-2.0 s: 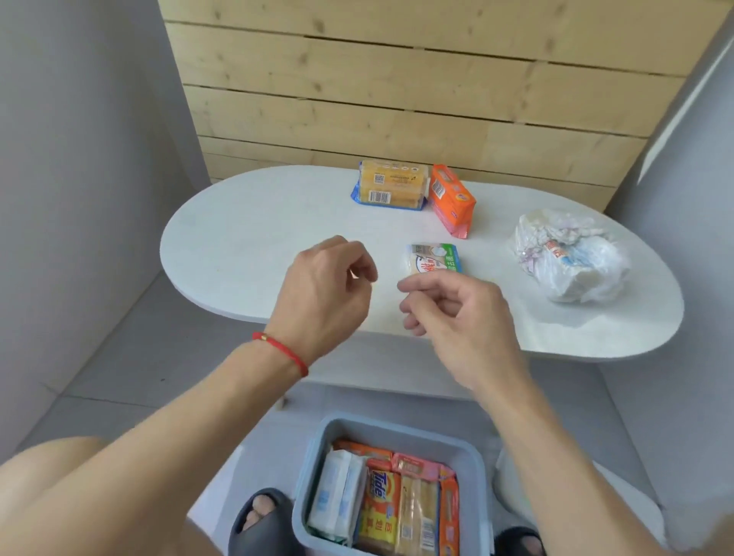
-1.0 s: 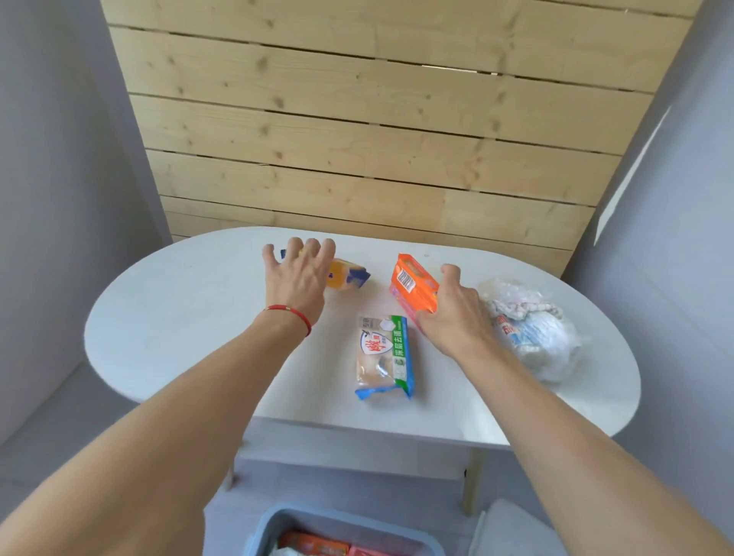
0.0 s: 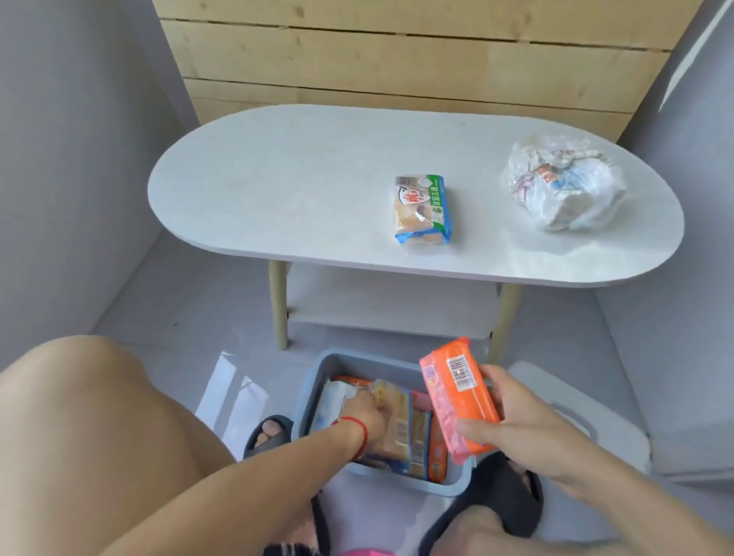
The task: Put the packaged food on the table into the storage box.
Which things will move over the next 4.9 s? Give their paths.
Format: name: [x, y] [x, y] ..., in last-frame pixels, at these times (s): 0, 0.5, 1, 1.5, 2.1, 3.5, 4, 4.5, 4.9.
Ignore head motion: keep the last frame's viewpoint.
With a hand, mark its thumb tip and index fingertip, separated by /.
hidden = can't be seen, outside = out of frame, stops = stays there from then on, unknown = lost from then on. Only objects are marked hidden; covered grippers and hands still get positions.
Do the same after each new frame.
orange packet: [459, 398] [385, 416] [368, 426] [365, 415] stops
clear packet with green and blue edges: [421, 209] [421, 209] [421, 209] [415, 205] [391, 360] [362, 365] stops
white plastic bag of food: [565, 183] [565, 183] [565, 183] [565, 183] [565, 183] [565, 183] [554, 179] [548, 213] [489, 268]
left hand: [386, 407]/[374, 403] [346, 384]/[345, 378] [340, 411]/[340, 393] [342, 263]/[354, 259] [345, 317]/[361, 341] [320, 368]/[315, 380] [328, 362]/[320, 362] [388, 325]/[408, 319] [370, 333]/[391, 328]
right hand: [459, 432]/[458, 374] [390, 433]/[389, 418] [393, 432]/[390, 426] [399, 208]/[420, 186] [390, 388]/[384, 336] [430, 346]/[415, 336] [531, 179]/[591, 141] [525, 231]/[588, 198] [460, 298]/[527, 220]

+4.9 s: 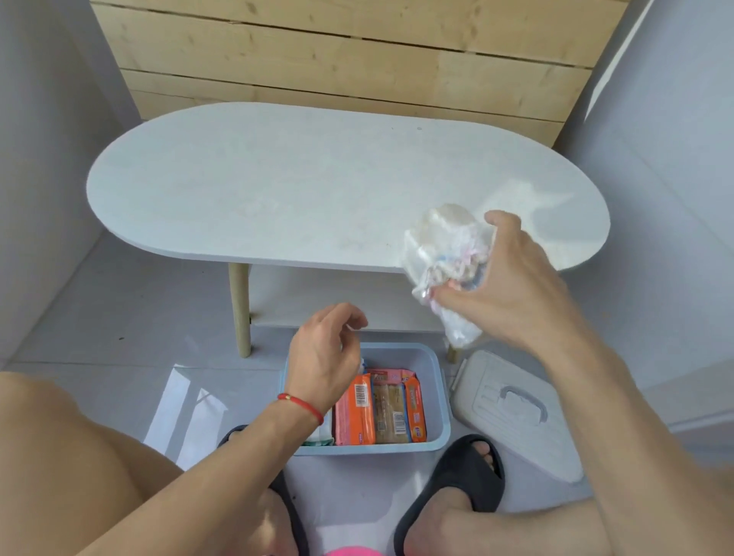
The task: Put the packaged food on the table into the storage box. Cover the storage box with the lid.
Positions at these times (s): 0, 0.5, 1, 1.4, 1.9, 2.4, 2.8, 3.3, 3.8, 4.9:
white plastic bag of food: [452, 264] [401, 382] [400, 398] [394, 381] [394, 381] [394, 381] [394, 381] hidden hidden hidden
white lid with gray handle: [518, 414] [518, 414] [518, 414] [518, 414] [519, 406] [545, 413] [537, 385] [358, 392] [364, 399] [364, 397]
left hand: [341, 332]/[362, 325] [316, 402]/[326, 376] [373, 393]/[385, 369] [499, 380]/[502, 363] [495, 388]/[488, 369] [510, 374]/[497, 360] [453, 350]/[440, 324] [282, 393]/[277, 369] [296, 384]/[304, 342] [313, 379]/[281, 350]
right hand: [429, 293]/[484, 218] [377, 398]/[427, 377] [427, 370]/[435, 368] [592, 402]/[584, 399] [555, 430]/[588, 444] [615, 437]/[622, 451] [629, 406]/[632, 413] [438, 381]/[451, 385] [443, 384]/[443, 393] [442, 386]/[457, 383]

